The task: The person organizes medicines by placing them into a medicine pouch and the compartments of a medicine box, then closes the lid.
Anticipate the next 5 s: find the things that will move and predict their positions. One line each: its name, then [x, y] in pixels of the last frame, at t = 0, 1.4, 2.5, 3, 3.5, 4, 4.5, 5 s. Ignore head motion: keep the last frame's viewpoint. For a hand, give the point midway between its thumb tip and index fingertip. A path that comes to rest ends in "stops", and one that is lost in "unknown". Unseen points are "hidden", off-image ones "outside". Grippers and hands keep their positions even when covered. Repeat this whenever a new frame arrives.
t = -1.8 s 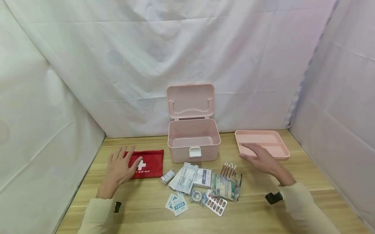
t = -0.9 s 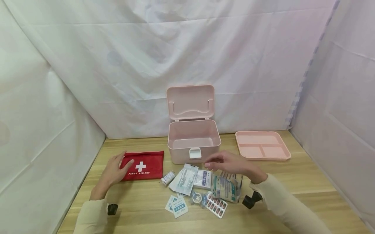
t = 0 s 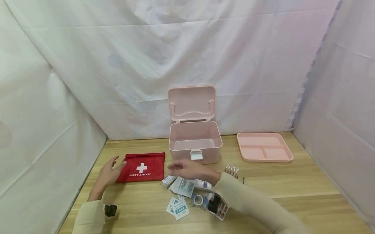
left hand: [121, 160] [119, 163] [119, 169] [120, 167] [120, 161] [128, 164] [132, 168] [135, 169]
right hand: [167, 172] [159, 165] [156, 164] [158, 165] [163, 163] [167, 162] [164, 162] [153, 172]

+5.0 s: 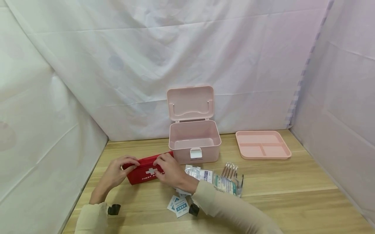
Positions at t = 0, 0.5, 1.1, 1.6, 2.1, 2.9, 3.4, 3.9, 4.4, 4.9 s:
flat white and pale blue sachet: [188, 178] [188, 178] [188, 178] [188, 178] [188, 178] [188, 178] [188, 178] [188, 178] [190, 177] [195, 172]
left hand: [136, 168] [139, 170] [143, 170] [145, 169] stops
right hand: [153, 170] [153, 171] [154, 176] [155, 181] [158, 174] [192, 169] [198, 169] [196, 171] [197, 170] [203, 165]

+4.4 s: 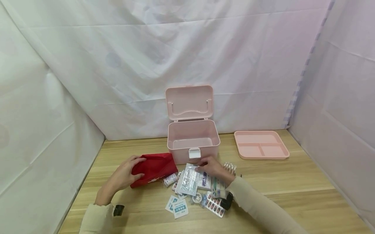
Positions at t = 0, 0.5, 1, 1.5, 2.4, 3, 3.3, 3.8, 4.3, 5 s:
flat white and pale blue sachet: [190, 179] [195, 175] [198, 179] [189, 180] [169, 162] [156, 157] [151, 159] [147, 162] [145, 167] [145, 169]
right hand: [196, 170] [202, 166] [202, 167] [196, 171] [176, 158] [162, 153] [158, 155] [155, 161] [152, 164] [152, 170]

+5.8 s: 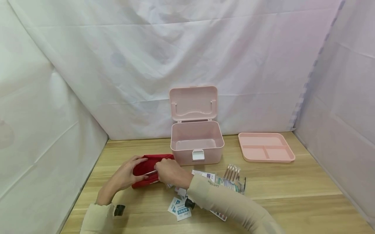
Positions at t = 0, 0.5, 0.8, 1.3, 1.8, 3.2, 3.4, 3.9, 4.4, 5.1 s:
right hand: [157, 175] [158, 174] [156, 171] [169, 166] [188, 172] [206, 180] [206, 181] [206, 180] [204, 176] [204, 172]

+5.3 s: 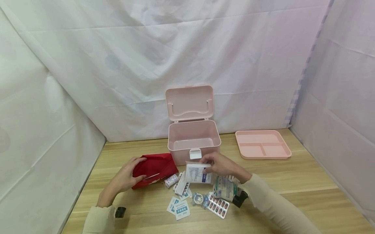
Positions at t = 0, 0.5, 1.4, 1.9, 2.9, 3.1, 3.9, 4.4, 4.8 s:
white gauze pack with purple label: [198, 173] [194, 170] [170, 155] [156, 151] [151, 161] [151, 163] [151, 164] [149, 168] [148, 169]
right hand: [201, 170] [198, 167] [175, 152] [161, 150] [155, 160] [155, 161] [154, 164] [153, 167] [152, 169]

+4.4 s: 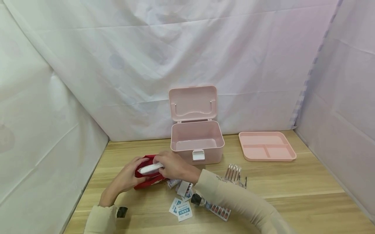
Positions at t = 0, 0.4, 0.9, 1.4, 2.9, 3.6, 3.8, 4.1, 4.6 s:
white gauze pack with purple label: [152, 168] [151, 170] [149, 172] [149, 173] [155, 175] stops
right hand: [156, 168] [154, 170] [153, 173] [153, 173] [163, 177] [168, 171] [175, 174] [182, 177] [188, 178]

